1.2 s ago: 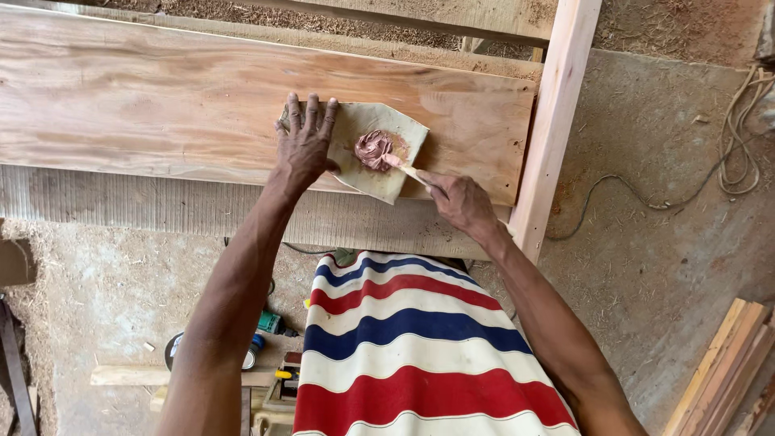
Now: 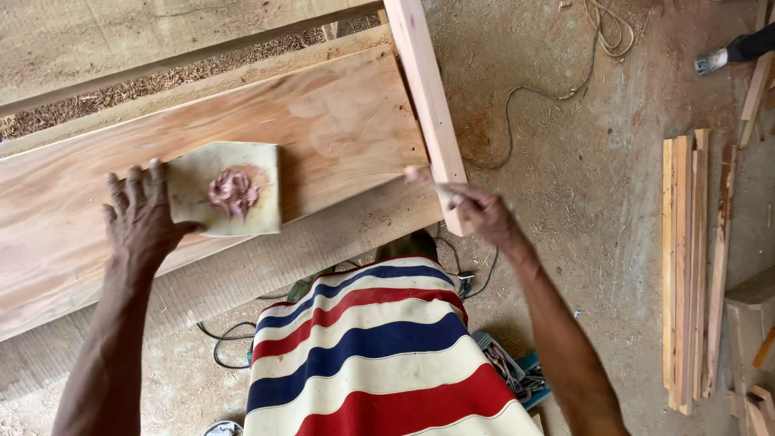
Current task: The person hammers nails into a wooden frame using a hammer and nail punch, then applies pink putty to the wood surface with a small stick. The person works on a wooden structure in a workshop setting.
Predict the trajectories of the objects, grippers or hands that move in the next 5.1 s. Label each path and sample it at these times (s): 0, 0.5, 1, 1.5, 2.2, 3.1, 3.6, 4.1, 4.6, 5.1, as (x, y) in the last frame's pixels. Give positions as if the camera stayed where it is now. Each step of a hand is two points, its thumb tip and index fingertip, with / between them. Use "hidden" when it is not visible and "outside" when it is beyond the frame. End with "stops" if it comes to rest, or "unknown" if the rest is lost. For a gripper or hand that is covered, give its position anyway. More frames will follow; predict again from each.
small wooden putty stick: (458, 193) (482, 125) (478, 130) (473, 154) (467, 147) (475, 173) (491, 157) (480, 195) (494, 159) (491, 211)
pale mixing tray with pink putty: (216, 190) (209, 212) stops
left hand: (209, 231)/(161, 160) (389, 217)/(372, 189) (413, 236)/(391, 217) (468, 237)/(419, 219) (466, 239)/(418, 219) (466, 236)/(419, 215) (475, 249)/(492, 222) (459, 260)/(435, 251) (456, 237)/(426, 224) (457, 239)/(427, 227)
right hand: (454, 199)/(440, 192) (470, 129)/(457, 123) (462, 134)/(448, 126) (466, 162)/(458, 155) (467, 154)/(456, 152) (475, 182)/(462, 180) (482, 167)/(462, 170) (481, 204)/(469, 199) (474, 170)/(461, 169) (489, 215)/(471, 208)

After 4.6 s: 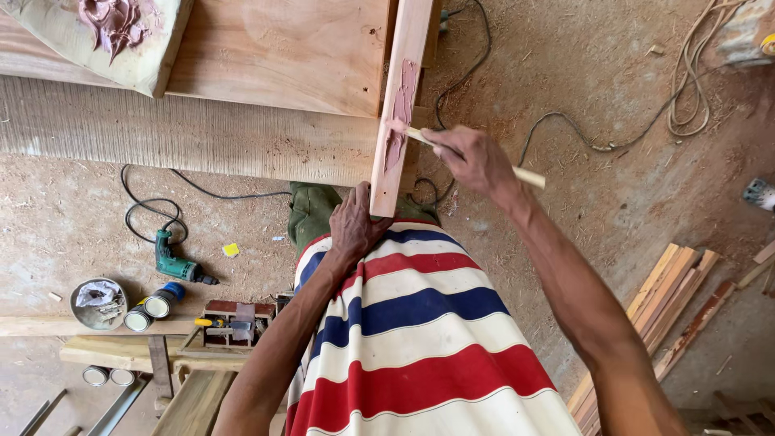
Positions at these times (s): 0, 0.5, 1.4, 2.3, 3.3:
small wooden putty stick: (466, 154) (437, 209) (455, 226) (449, 228) (446, 225)
left hand: (393, 219)/(369, 189) (392, 221)/(369, 192) (390, 215)/(368, 190) (367, 197)/(366, 157) (367, 196)/(367, 162)
right hand: (439, 154)/(428, 146) (433, 212)/(420, 195) (438, 218)/(421, 203) (436, 224)/(415, 207) (429, 229)/(420, 215)

